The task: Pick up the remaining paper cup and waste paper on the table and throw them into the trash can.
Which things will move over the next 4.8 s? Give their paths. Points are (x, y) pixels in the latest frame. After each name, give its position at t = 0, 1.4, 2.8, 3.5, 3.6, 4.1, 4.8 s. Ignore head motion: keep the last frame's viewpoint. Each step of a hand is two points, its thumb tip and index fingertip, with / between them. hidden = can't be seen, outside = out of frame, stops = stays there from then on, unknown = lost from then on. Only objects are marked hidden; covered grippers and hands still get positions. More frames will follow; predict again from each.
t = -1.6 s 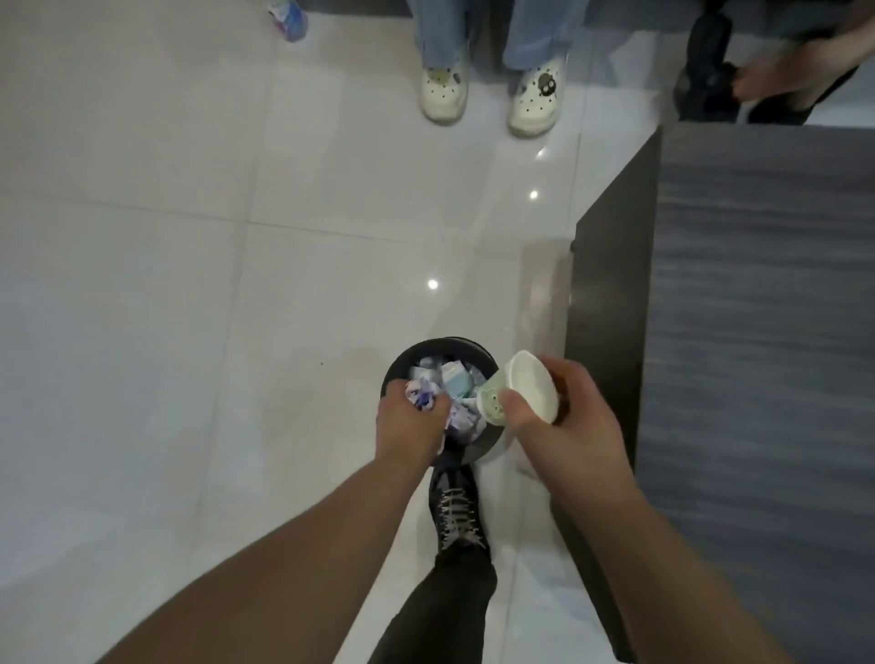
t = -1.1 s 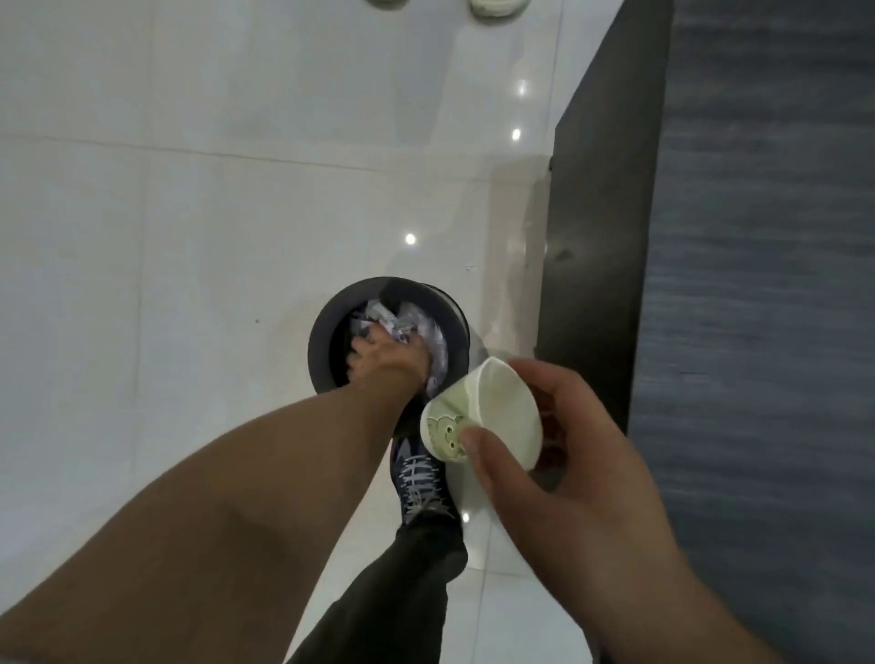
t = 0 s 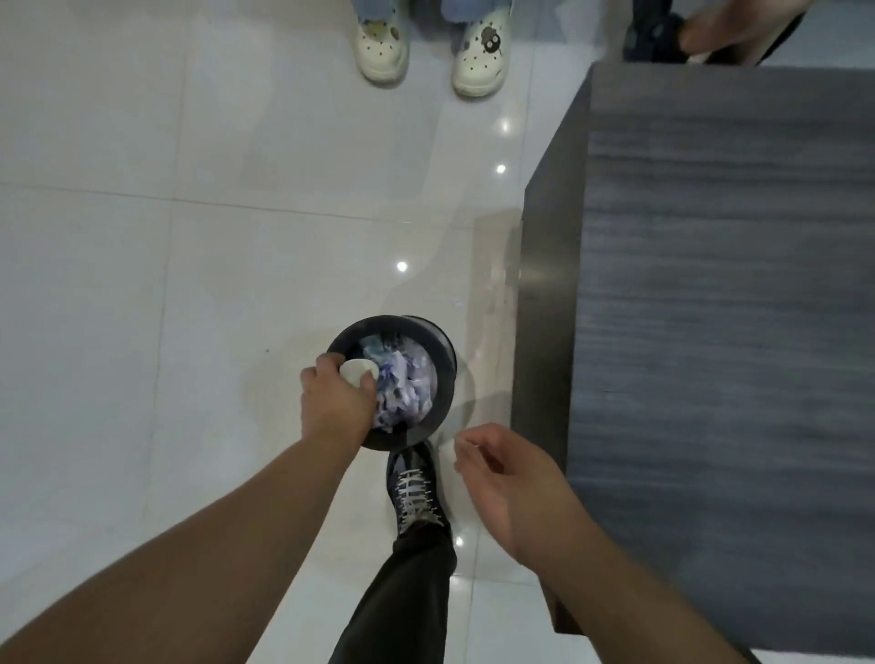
left hand: (371, 374)/(346, 364) outside outside outside outside outside outside
right hand: (458, 440)/(453, 450) outside outside outside outside outside outside

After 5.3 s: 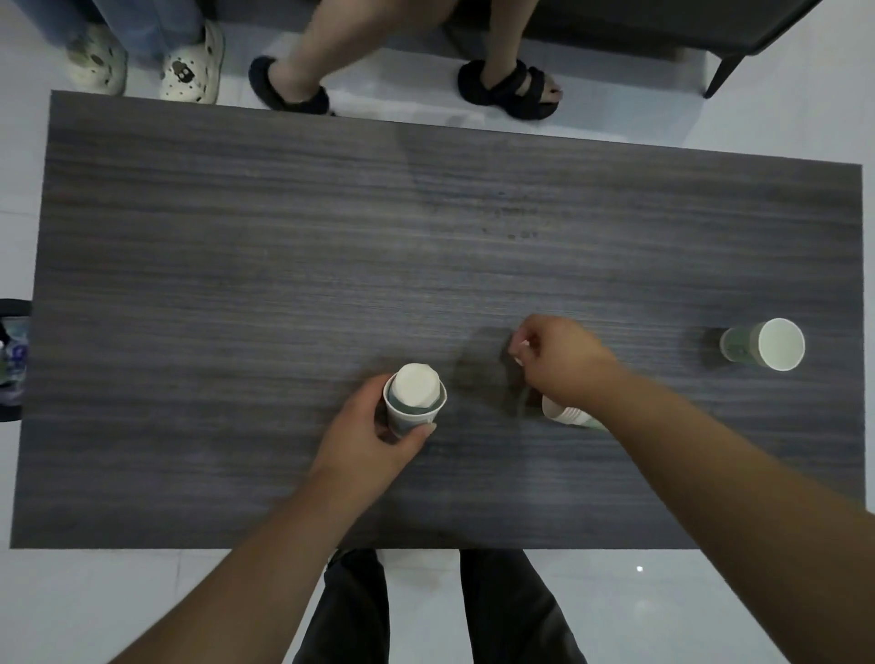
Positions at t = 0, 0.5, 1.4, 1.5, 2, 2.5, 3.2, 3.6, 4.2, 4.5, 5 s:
blue and white paper cup: (413, 409) (467, 433) outside outside outside outside stops
crushed blue and white paper cup: (416, 387) (470, 412) outside outside outside outside stops
stack of green and white paper cups: (569, 412) (569, 412) (569, 412) (569, 412) (569, 412) (569, 412) (590, 397) (561, 391) (475, 388) (467, 394) (545, 399)
blue and white paper cup: (766, 344) (766, 344) (766, 344) (766, 344) (766, 344) (766, 344) (766, 344) (741, 350) (568, 418) (537, 426) (574, 439)
crumpled white paper scrap: hidden hidden (135, 401) outside hidden hidden hidden hidden hidden hidden hidden
small white paper scrap: (520, 356) (498, 391) hidden hidden hidden hidden hidden hidden hidden hidden hidden
left hand: (433, 429)/(416, 382) (489, 460)/(468, 389) outside outside outside (64, 437)/(75, 425) (635, 431)/(616, 350) (606, 417)/(574, 378) (489, 381)/(478, 360) (469, 368)/(474, 342) (624, 408)/(580, 394)
right hand: (523, 348)/(519, 355) (496, 384)/(489, 392) (107, 398)/(95, 405) outside outside (60, 419)/(41, 413) outside (735, 353)/(766, 331) (552, 419)/(622, 367) (507, 448)/(559, 353) (575, 442)/(587, 377)

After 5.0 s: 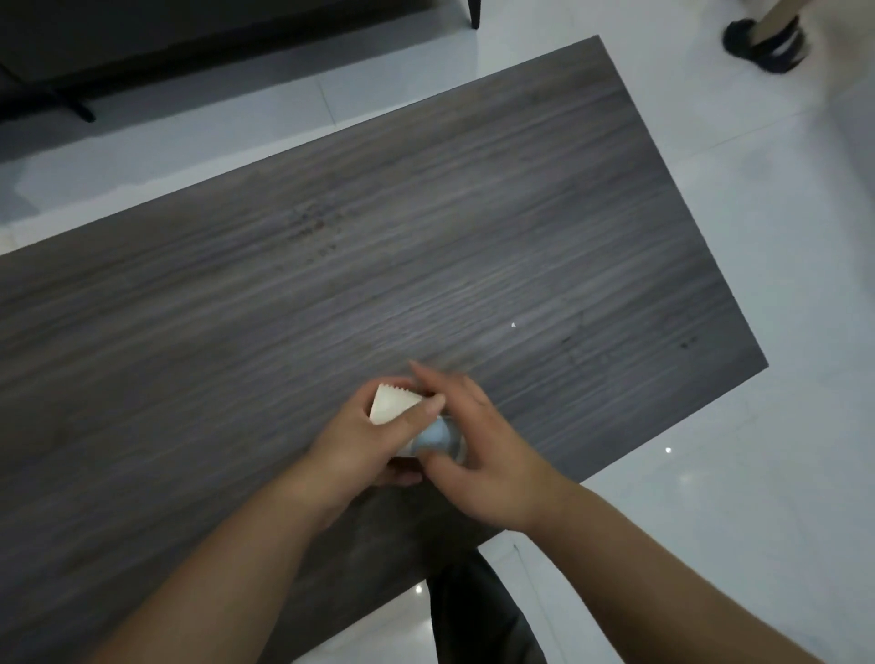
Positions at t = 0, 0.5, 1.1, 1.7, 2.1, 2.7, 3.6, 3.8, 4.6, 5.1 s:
stack of green and white paper cups: (398, 408) (444, 374) (429, 390) (154, 520) outside outside outside outside outside outside
blue and white paper cup: (433, 437) hidden hidden hidden outside outside outside outside outside outside
small pale paper scrap: hidden hidden hidden hidden hidden hidden hidden hidden (28, 480) outside
left hand: (444, 390)/(426, 387) (440, 407)/(428, 333) (443, 418)/(407, 343) (273, 528)/(211, 410) outside outside outside outside outside outside
right hand: (422, 446)/(411, 372) (518, 331)/(527, 324) (518, 329)/(519, 330) (231, 508)/(250, 507) outside outside outside outside (33, 507)/(31, 478) outside

